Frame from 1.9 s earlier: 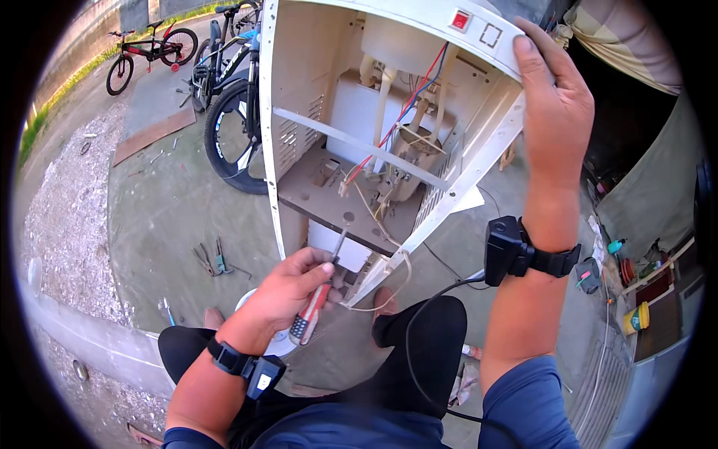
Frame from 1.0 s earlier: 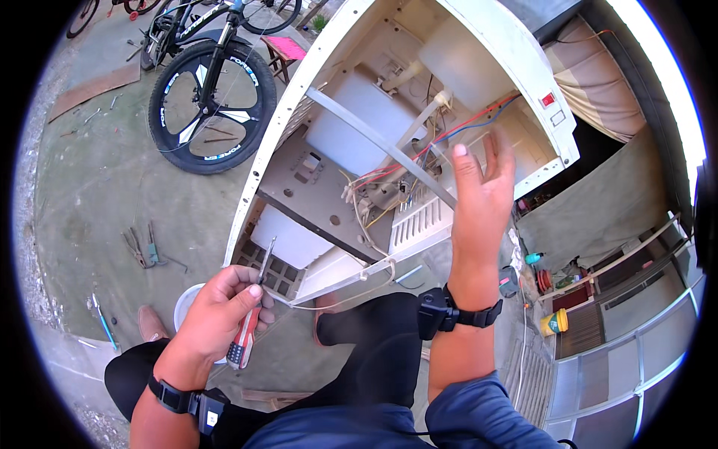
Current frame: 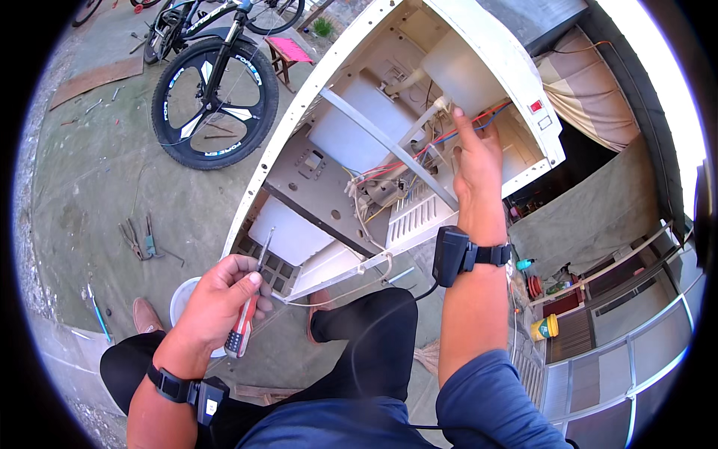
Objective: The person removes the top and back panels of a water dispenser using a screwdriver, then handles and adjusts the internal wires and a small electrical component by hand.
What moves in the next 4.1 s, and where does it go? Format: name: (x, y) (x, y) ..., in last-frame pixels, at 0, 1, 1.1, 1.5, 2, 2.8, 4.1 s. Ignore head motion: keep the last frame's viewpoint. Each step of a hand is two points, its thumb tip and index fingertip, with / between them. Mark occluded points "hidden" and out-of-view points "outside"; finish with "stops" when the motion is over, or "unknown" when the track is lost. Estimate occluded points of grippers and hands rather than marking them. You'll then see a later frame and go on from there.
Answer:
right hand: (453, 112)/(471, 105) (419, 117)/(416, 124) (419, 118)/(416, 126) (416, 121)/(415, 133) (408, 130)/(409, 136) (406, 130)/(411, 143) (403, 136)/(408, 144)

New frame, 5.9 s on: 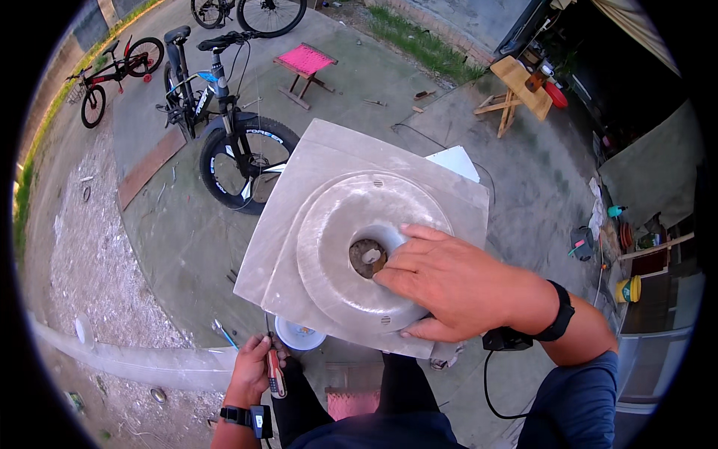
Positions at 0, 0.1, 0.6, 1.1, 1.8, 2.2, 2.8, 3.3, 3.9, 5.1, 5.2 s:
screwdriver with stars-and-stripes handle: (273, 359) (272, 362) (275, 363) (280, 359) (282, 358) (282, 359) (283, 360) (284, 364) (296, 351) (324, 346) (323, 345)
round funnel-shaped dispenser top cover: (376, 249) (377, 249) (377, 249) (404, 246) (528, 175) (526, 177) (489, 200) (402, 255) (459, 305) hidden hidden
left hand: (266, 337)/(273, 340) (266, 338)/(273, 341) (270, 340)/(274, 343) (276, 335)/(281, 334) (282, 330)/(287, 327) (282, 324)/(287, 320) (281, 334)/(286, 329) (280, 346)/(284, 347) (291, 335)/(295, 333) (328, 338)/(328, 334) (326, 338)/(327, 334)
right hand: (418, 323)/(393, 282) (416, 325)/(388, 280) (422, 330)/(386, 288) (454, 339)/(423, 295) (522, 272)/(540, 207) (522, 270)/(541, 204) (493, 314)/(502, 244) (426, 339)/(408, 295) (445, 385)/(491, 324) (330, 321)/(328, 307) (328, 320)/(324, 314)

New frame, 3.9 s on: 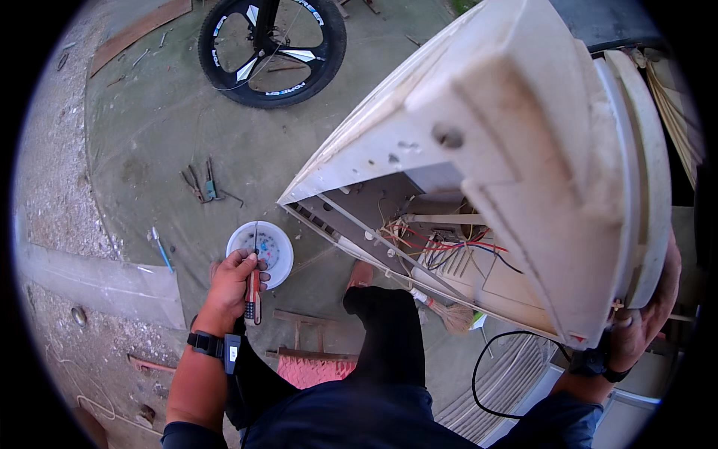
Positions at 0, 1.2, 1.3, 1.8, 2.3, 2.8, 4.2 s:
screwdriver with stars-and-stripes handle: (254, 281) (295, 282) (293, 281) (291, 271) (289, 266) stops
left hand: (253, 254)/(258, 254) (304, 271)/(305, 265) (301, 270)/(302, 265) (297, 265)/(298, 262) (296, 257)/(296, 253) stops
right hand: (618, 316)/(655, 222) (315, 245)/(314, 226) (311, 243)/(306, 235) (311, 235)/(307, 237) (323, 226)/(316, 223) (319, 231)/(312, 227) (315, 231)/(312, 227)

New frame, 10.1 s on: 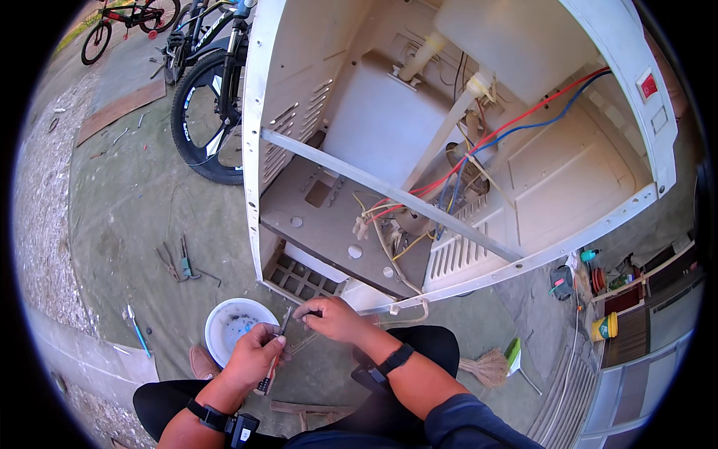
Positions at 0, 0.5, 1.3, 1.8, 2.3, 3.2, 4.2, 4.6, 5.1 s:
screwdriver with stars-and-stripes handle: (276, 352) (277, 353) (276, 353) (276, 354) (275, 354) (274, 355) (273, 359) (278, 373) (293, 362)
left hand: (281, 339)/(283, 336) (281, 340)/(283, 337) (281, 339)/(283, 336) (281, 340)/(283, 336) (281, 339)/(282, 336) (280, 340)/(282, 336) (277, 340)/(280, 341) (282, 348)/(285, 352) (297, 341)/(302, 340)
right hand: (305, 320)/(296, 315) (301, 321)/(297, 316) (296, 316)/(307, 322) (301, 319)/(301, 316) (303, 315)/(297, 314) (301, 318)/(300, 318) (299, 317)/(292, 312) (293, 312)/(291, 312) (300, 306)/(296, 307)

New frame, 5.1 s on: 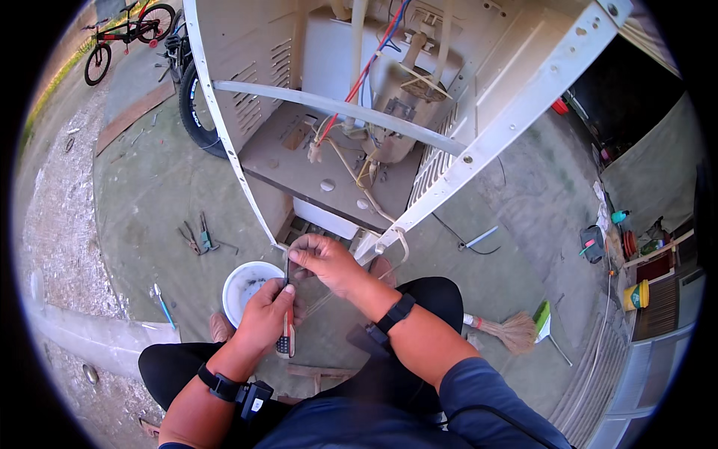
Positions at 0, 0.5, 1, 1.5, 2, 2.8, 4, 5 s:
screwdriver with stars-and-stripes handle: (287, 311) (312, 335) (279, 291) (320, 197) (337, 183) (337, 180) (340, 181) (332, 180)
left hand: (289, 289)/(297, 289) (317, 318)/(315, 302) (290, 324)/(276, 290) (300, 250)/(300, 208) (316, 236)/(320, 197) (317, 234)/(324, 196) (337, 217)/(313, 195) (315, 192)/(305, 190)
right hand: (291, 252)/(288, 255) (296, 245)/(294, 247) (318, 224)/(315, 227) (382, 263)/(366, 263) (388, 223)/(409, 213) (377, 218)/(408, 218) stops

